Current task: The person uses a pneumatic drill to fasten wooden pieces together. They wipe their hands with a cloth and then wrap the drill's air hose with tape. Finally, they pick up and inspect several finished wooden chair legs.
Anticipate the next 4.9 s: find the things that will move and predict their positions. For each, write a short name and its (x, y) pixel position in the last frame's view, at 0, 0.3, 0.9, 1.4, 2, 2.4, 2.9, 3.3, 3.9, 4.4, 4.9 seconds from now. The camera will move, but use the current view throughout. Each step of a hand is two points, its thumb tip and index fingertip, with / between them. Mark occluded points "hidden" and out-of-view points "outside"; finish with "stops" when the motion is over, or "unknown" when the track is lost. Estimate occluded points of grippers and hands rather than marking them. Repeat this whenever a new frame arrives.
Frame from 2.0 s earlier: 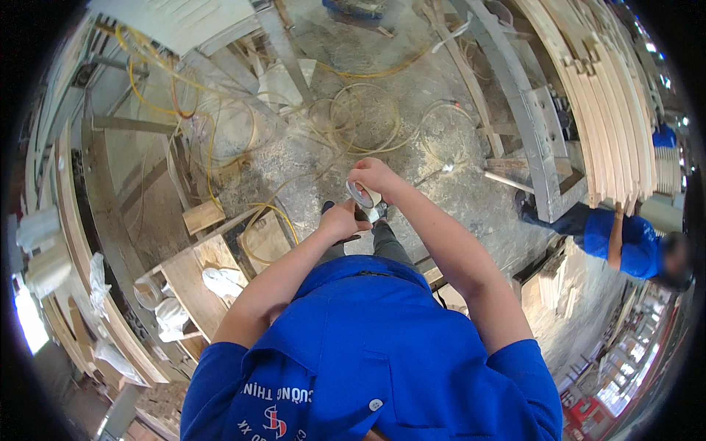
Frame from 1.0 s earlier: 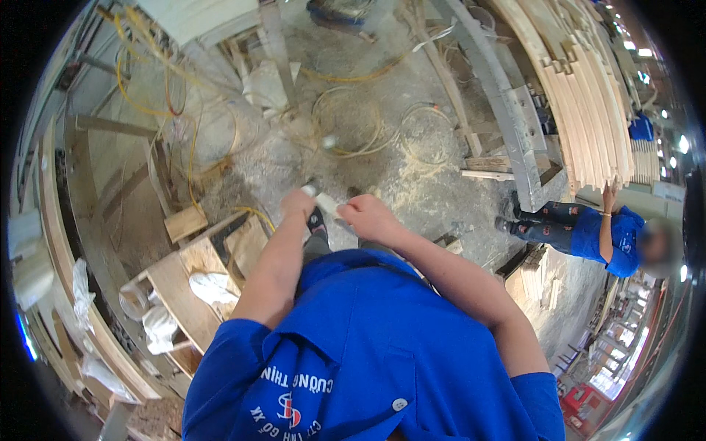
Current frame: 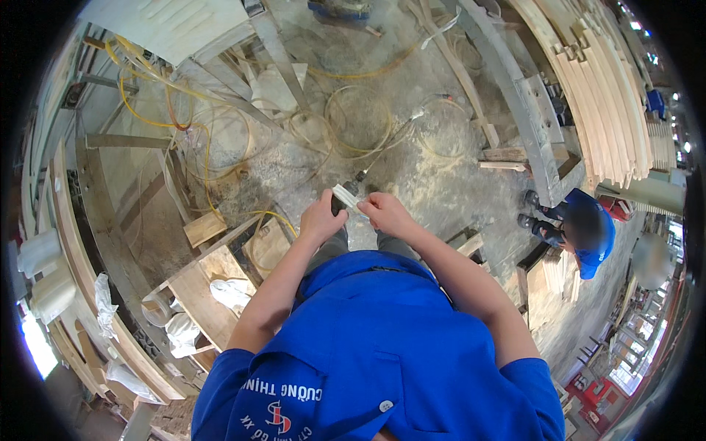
black pneumatic drill with long mixing shaft: (343, 196) (341, 199) (341, 208) (343, 232) (346, 236) (362, 245) (358, 243) (350, 215) (343, 206) stops
roll of masking tape: (350, 201) (350, 205) (353, 211) (354, 204) (353, 204) (360, 219) (345, 216) (374, 229) (370, 234) (370, 230) (371, 228)
left hand: (343, 210)/(332, 199) (329, 195)/(328, 200) (334, 192)/(340, 206) (344, 211)/(348, 228) (349, 223)/(354, 233) (369, 247)/(363, 241) (369, 248)/(361, 234) (358, 225)/(346, 208) (344, 219)/(333, 202) (343, 210)/(327, 195) (346, 214)/(337, 202)
right hand: (360, 204)/(367, 215) (360, 209)/(367, 218) (360, 216)/(364, 224) (359, 233)/(354, 225) (370, 224)/(374, 220) (353, 207)/(353, 190) (337, 207)/(336, 192) (363, 209)/(368, 212) (351, 216)/(348, 224) (350, 209)/(349, 221) (352, 209)/(353, 222)

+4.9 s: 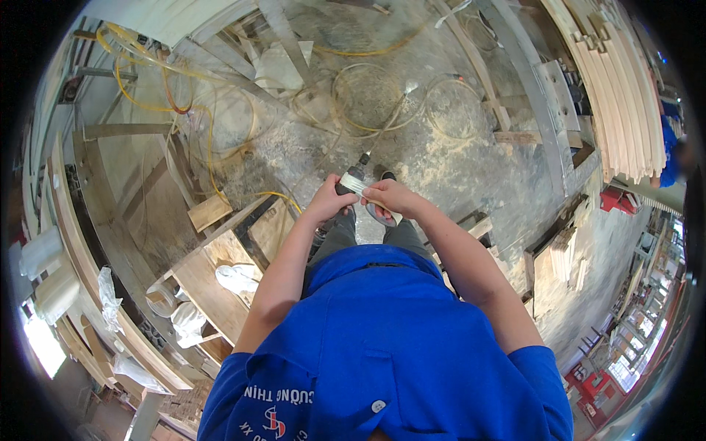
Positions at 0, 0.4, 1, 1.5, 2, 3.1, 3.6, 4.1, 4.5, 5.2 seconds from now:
black pneumatic drill with long mixing shaft: (350, 185) (347, 197) (349, 200) (358, 194) (359, 204) (363, 201) (378, 183) (374, 186) (365, 174) (278, 140)
roll of masking tape: (384, 212) (376, 218) (374, 221) (380, 204) (369, 182) (366, 197) (403, 208) (405, 225) (396, 216) (464, 211)
left hand: (357, 197)/(347, 183) (354, 201)/(351, 198) (350, 189)/(349, 198) (361, 186)/(363, 193) (363, 195)/(366, 206) (376, 212)/(356, 196) (379, 194)/(368, 176) (371, 197)/(363, 179) (366, 188)/(352, 173) (292, 148)/(287, 145)
right hand: (364, 191)/(365, 205) (357, 202)/(362, 215) (365, 207)/(371, 217) (378, 198)/(384, 207) (377, 205)/(378, 198) (355, 177)/(355, 173) (387, 188)/(392, 197) (392, 206)/(393, 211) (383, 195)/(383, 202) (458, 192)/(452, 193)

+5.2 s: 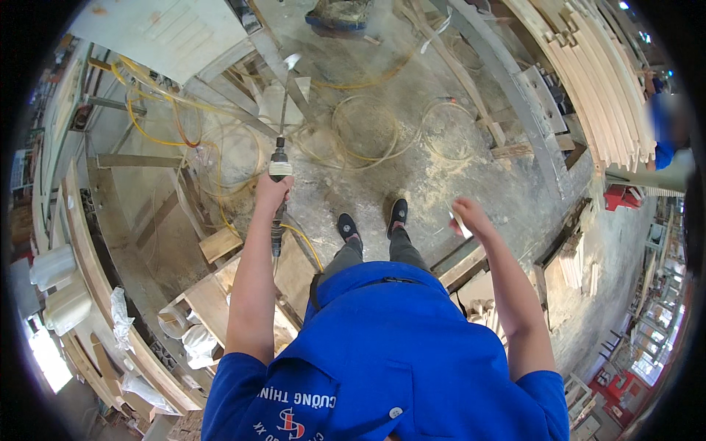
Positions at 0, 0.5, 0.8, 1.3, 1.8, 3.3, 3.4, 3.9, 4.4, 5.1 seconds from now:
black pneumatic drill with long mixing shaft: (279, 172) (326, 203) (341, 212) (327, 241) (312, 269) (339, 213) (341, 214) (332, 226) (344, 202) (347, 228)
roll of masking tape: (460, 224) (398, 190) (392, 188) (222, 334) (234, 379) hidden hidden hidden hidden hidden
left hand: (292, 179)/(287, 177) (337, 212)/(322, 204) (352, 220)/(336, 213) (338, 248)/(322, 243) (317, 276)/(312, 268) (322, 225)/(335, 202) (318, 227)/(333, 206) (313, 239)/(329, 227) (339, 229)/(317, 208) (338, 214)/(336, 215)
right hand: (451, 206)/(447, 208) (395, 182)/(392, 164) (387, 190)/(377, 177) (239, 331)/(233, 333) (235, 373)/(232, 375) (373, 217)/(373, 236) (371, 219)/(371, 233) (362, 234)/(368, 231) (371, 197)/(375, 225) (373, 236)/(377, 233)

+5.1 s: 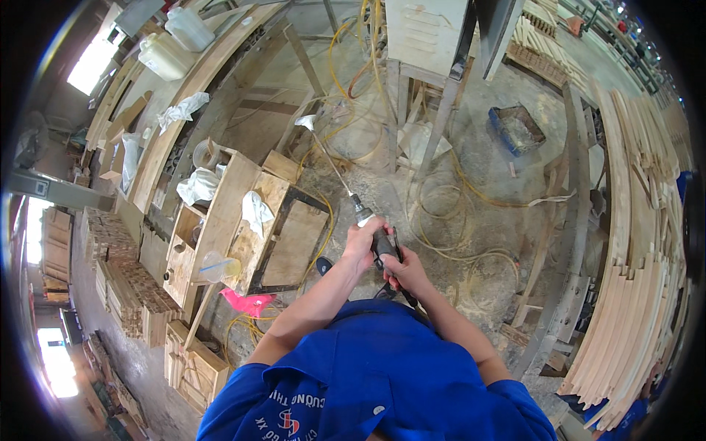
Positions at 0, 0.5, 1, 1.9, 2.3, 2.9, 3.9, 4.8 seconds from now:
black pneumatic drill with long mixing shaft: (376, 234) (380, 241) (384, 237) (366, 258) (323, 263) (305, 264) (449, 297) (532, 219)
wooden sliding box lid with knob: (179, 270) (179, 270) (179, 270) (179, 270) (183, 267) (190, 239) (202, 250) hidden
left hand: (383, 219)/(380, 220) (381, 224)/(382, 221) (388, 220)/(387, 220) (185, 279)/(191, 282) (177, 285)/(180, 290) (185, 267)/(187, 268) (448, 277)/(451, 278) (528, 215)/(528, 220)
right hand: (384, 256)/(387, 260) (393, 265)/(380, 268) (387, 267)/(385, 266) (384, 283)/(381, 270) (340, 289)/(343, 276) (324, 291)/(328, 277) (446, 314)/(425, 303) (500, 262)/(498, 256)

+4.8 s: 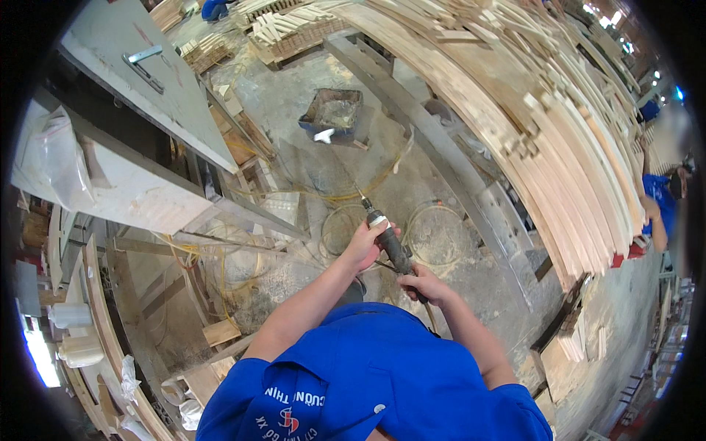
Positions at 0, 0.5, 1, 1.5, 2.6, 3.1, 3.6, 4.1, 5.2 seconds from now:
black pneumatic drill with long mixing shaft: (385, 234) (366, 166) (361, 138) (343, 114) (350, 137) stops
crumpled white strip of used tape: (405, 149) (405, 149) (405, 149) (405, 149) (405, 149) (405, 149) (405, 149) (405, 149) (370, 151)
left hand: (384, 221)/(390, 221) (328, 188)/(331, 187) (285, 263)/(287, 267) (317, 250)/(317, 257) (271, 274)/(272, 255) (330, 201)/(370, 212) (391, 226)/(388, 222) (400, 187)/(398, 185) (358, 166)/(360, 167)
right hand: (402, 280)/(398, 271) (379, 189)/(387, 188) (362, 140)/(368, 142) (342, 115)/(346, 118) (312, 177)/(312, 179) (396, 243)/(389, 242) (463, 361)/(460, 361) (440, 362)/(437, 363) (450, 323)/(447, 324)

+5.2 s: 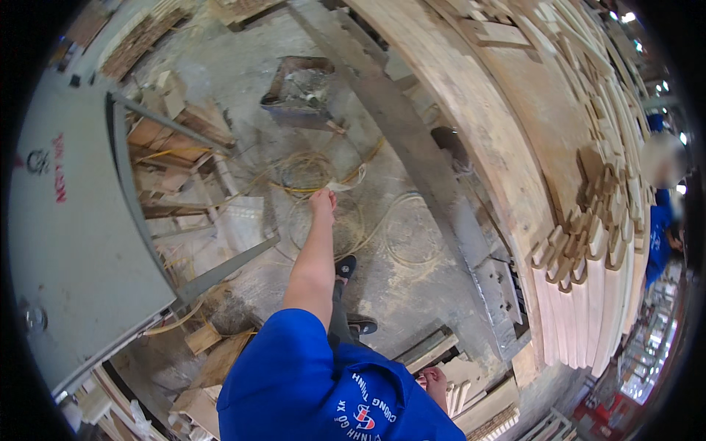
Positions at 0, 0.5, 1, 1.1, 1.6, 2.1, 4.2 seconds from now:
crumpled white strip of used tape: (346, 182) (267, 310) (191, 374) (182, 373) hidden hidden hidden
left hand: (330, 186)/(332, 189) (258, 295)/(257, 293) (186, 361)/(191, 360) (173, 362)/(175, 360) (158, 363)/(158, 362) (179, 350)/(189, 352) (551, 415)/(547, 420)
right hand: (424, 369)/(422, 369) (438, 347)/(437, 343) (409, 355)/(408, 352) (404, 353)/(403, 351) (317, 356)/(321, 352) (317, 371)/(319, 366) (542, 435)/(546, 423)

